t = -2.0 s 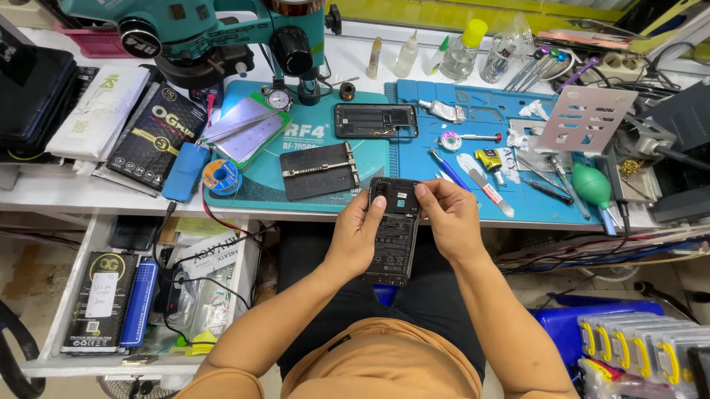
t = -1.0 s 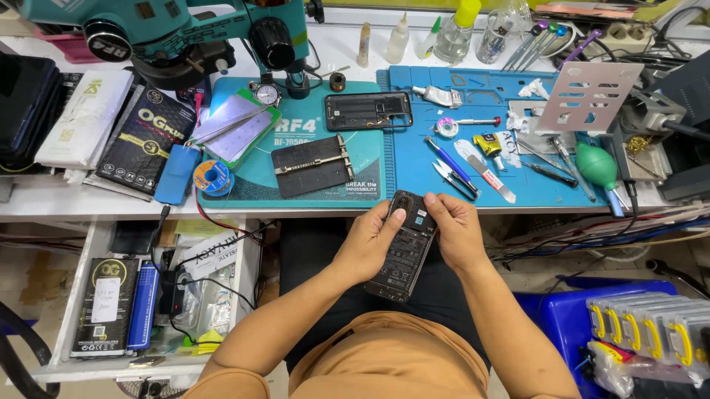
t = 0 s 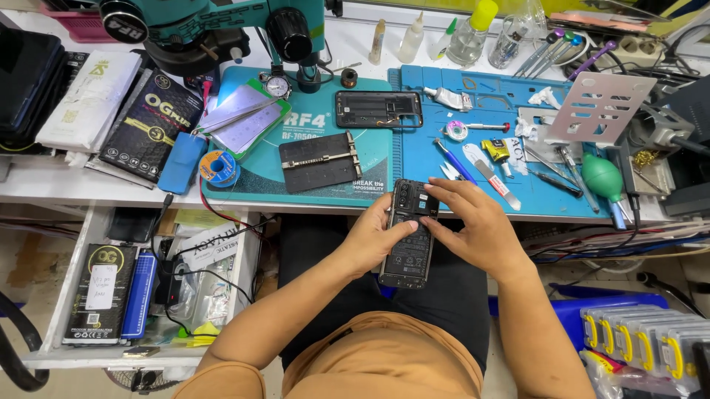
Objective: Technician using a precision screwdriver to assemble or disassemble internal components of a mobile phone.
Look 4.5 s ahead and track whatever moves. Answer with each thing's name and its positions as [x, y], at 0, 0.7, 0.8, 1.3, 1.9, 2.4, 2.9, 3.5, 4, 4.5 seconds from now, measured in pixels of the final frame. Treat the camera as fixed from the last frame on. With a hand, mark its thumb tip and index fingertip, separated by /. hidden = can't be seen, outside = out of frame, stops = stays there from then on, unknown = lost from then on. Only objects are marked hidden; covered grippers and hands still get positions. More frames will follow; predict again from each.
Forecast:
opened phone body with exposed battery: [409, 234] [410, 237] [409, 236] [410, 236] [414, 238] [414, 242] [399, 226] [387, 210] stops
black phone back cover: [378, 110] [378, 110] [378, 110] [377, 108] [397, 130] [448, 144] [469, 153] [446, 158] [451, 157] [473, 144]
small black motherboard cover plate: [416, 199] [417, 200] [417, 200] [418, 200] [423, 202] [427, 207] [409, 188] [392, 171] stops
left hand: [415, 221]/[416, 199] [414, 220]/[410, 189] [414, 219]/[410, 187] [415, 219]/[414, 187] [419, 219]/[419, 192] [422, 221]/[425, 196] [394, 203]/[398, 181] [379, 188]/[382, 165] stops
right hand: [424, 218]/[424, 189] [425, 107]/[430, 102] [422, 109]/[427, 99] [424, 115]/[429, 100] [436, 158]/[440, 132] [477, 177]/[491, 157] [480, 191]/[502, 174] [476, 194]/[472, 181] [483, 193]/[476, 182] [489, 185]/[503, 174]

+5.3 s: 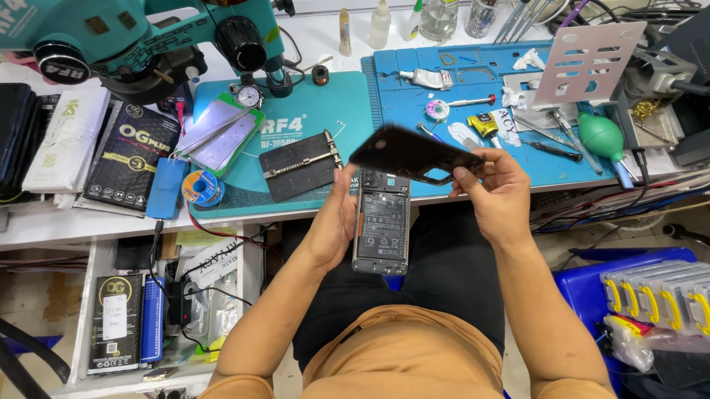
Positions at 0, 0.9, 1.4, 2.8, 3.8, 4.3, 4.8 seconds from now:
opened phone body with exposed battery: [383, 218] [410, 236] [414, 241] [411, 213] [398, 194] [398, 200] [388, 197]
black phone back cover: [415, 155] [388, 216] [390, 224] [374, 207] [390, 224] [365, 232] [369, 244]
small black motherboard cover plate: [385, 182] hidden hidden [465, 136] [459, 145] stops
left hand: [335, 168]/[367, 150] [385, 188]/[393, 221] [384, 196]/[390, 229] [357, 182]/[391, 203] [333, 216]/[334, 160] [348, 219]/[360, 186] [339, 214]/[361, 182]
right hand: [458, 170]/[468, 158] [419, 182]/[419, 128] [413, 206]/[422, 193] [474, 141]/[477, 130] [410, 255]/[403, 238] [385, 274]/[373, 248] [395, 240]/[391, 224]

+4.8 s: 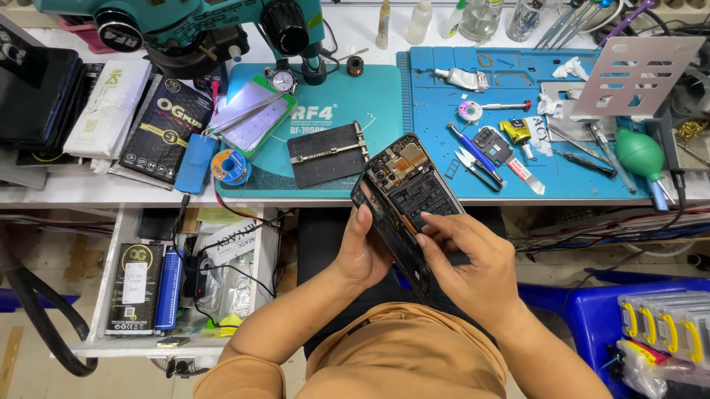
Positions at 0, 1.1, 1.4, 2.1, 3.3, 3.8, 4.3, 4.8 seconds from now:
opened phone body with exposed battery: [416, 192] [418, 187] [421, 190] [426, 211] [410, 183] [414, 185] [412, 185] [409, 190]
black phone back cover: [393, 236] [395, 241] [396, 244] [400, 249] [390, 235] stops
left hand: [366, 204]/[390, 175] [378, 211]/[395, 168] [385, 213]/[398, 168] [402, 219]/[415, 175] [367, 211]/[376, 160] [377, 219]/[373, 161] [375, 216]/[373, 159] [391, 231]/[386, 155]
right hand: [420, 235]/[419, 218] [403, 214]/[394, 204] [415, 213]/[401, 211] [417, 200]/[410, 207] [391, 219]/[389, 203] [399, 212]/[385, 201] [391, 218]/[381, 212] [398, 208]/[389, 207]

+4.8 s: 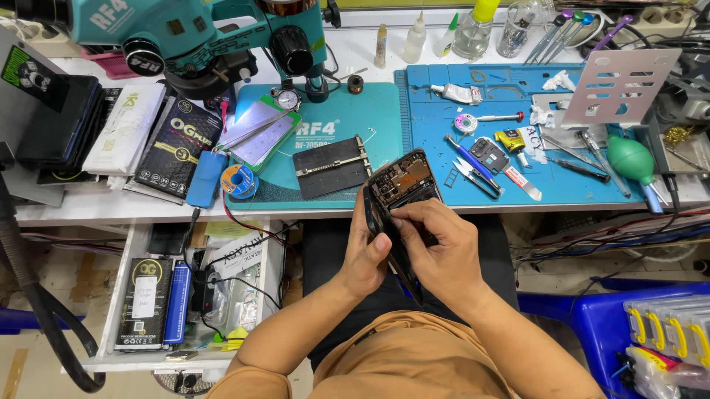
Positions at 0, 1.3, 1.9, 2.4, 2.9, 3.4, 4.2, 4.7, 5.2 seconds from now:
opened phone body with exposed battery: [408, 197] [421, 210] [421, 211] [432, 223] [404, 195] [411, 205] [424, 222] stops
black phone back cover: [393, 244] [398, 243] [400, 243] [410, 249] [381, 223] [382, 232] [391, 246] [391, 249] [396, 253]
small black motherboard cover plate: [488, 155] [488, 155] [488, 155] [488, 155] [488, 155] [485, 150] [416, 185] stops
left hand: [392, 235]/[386, 166] [408, 253]/[404, 174] [417, 257]/[411, 175] [400, 204]/[411, 190] [347, 174]/[379, 184] [353, 180]/[382, 194] [379, 191]/[405, 206] [382, 200]/[403, 185] [388, 206]/[404, 184]
right hand: [398, 215]/[390, 214] [407, 212]/[476, 136] [403, 218]/[454, 135] [424, 213]/[461, 161] [478, 173]/[476, 170] [494, 169]/[505, 155] [437, 179]/[436, 164] [427, 179]/[424, 165] [422, 188]/[427, 169]

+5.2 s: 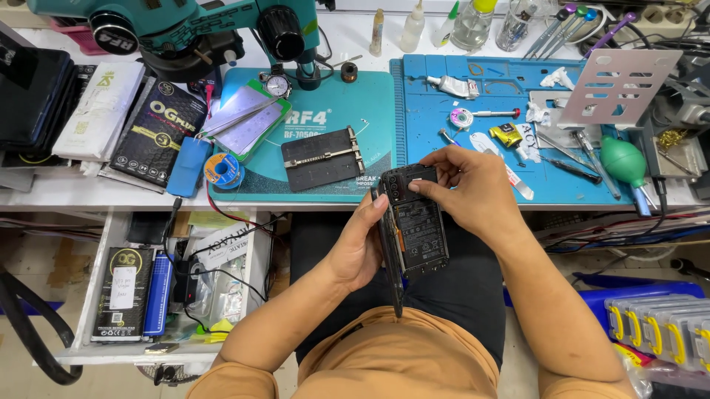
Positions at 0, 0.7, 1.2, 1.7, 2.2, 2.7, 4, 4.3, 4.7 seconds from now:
opened phone body with exposed battery: [417, 223] [419, 224] [420, 224] [447, 260] [447, 259] [407, 209] [393, 202] stops
black phone back cover: [389, 250] [394, 250] [395, 249] [419, 277] [414, 278] [377, 237] [366, 231] stops
small black motherboard cover plate: [409, 184] [412, 185] [420, 189] [460, 223] [464, 220] [400, 171] [375, 163] stops
silver precision screwdriver with red cap: [496, 113] [496, 113] [496, 113] [496, 113] [496, 113] [496, 113] [503, 104] [489, 125] [471, 113]
left hand: [383, 201]/[400, 178] [387, 204]/[400, 181] [398, 208]/[409, 178] [432, 235]/[447, 208] [423, 232]/[441, 204] [350, 177]/[385, 176] [341, 180]/[371, 183] [337, 172]/[367, 180] [337, 170]/[371, 175]
right hand: [418, 184]/[424, 164] [416, 188]/[432, 155] [424, 191]/[436, 190] [469, 217]/[460, 226] [452, 207]/[446, 217] [569, 148]/[560, 142] [516, 119]/[519, 105] [493, 132]/[504, 106] [481, 116]/[473, 103]

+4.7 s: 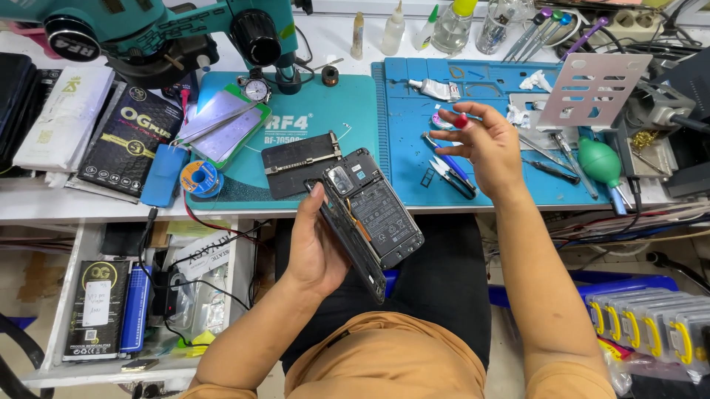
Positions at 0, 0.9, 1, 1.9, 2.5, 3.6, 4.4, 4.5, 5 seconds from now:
opened phone body with exposed battery: [375, 209] [377, 212] [378, 212] [394, 226] [394, 226] [396, 235] [401, 236] [401, 235] [396, 231]
black phone back cover: [348, 241] [351, 243] [352, 243] [364, 254] stops
small black motherboard cover plate: [353, 173] [356, 174] [357, 174] [378, 188] [379, 188] [376, 195] [384, 195] stops
silver precision screwdriver with red cap: [453, 119] [448, 129] [450, 130] [438, 163] [438, 163] [422, 242] [439, 234] [440, 225] [440, 238]
left hand: [318, 181]/[354, 185] [324, 182]/[357, 192] [325, 183]/[356, 193] [346, 198]/[381, 207] [347, 198]/[381, 207] [352, 206]/[382, 212] [353, 197]/[383, 210] stops
right hand: [463, 122]/[454, 109] [441, 130]/[461, 103] [446, 129]/[465, 103] [438, 158]/[472, 125] [433, 160]/[468, 127] [402, 235]/[380, 212] [437, 235]/[400, 206] [457, 232]/[409, 197] [410, 218]/[406, 209]

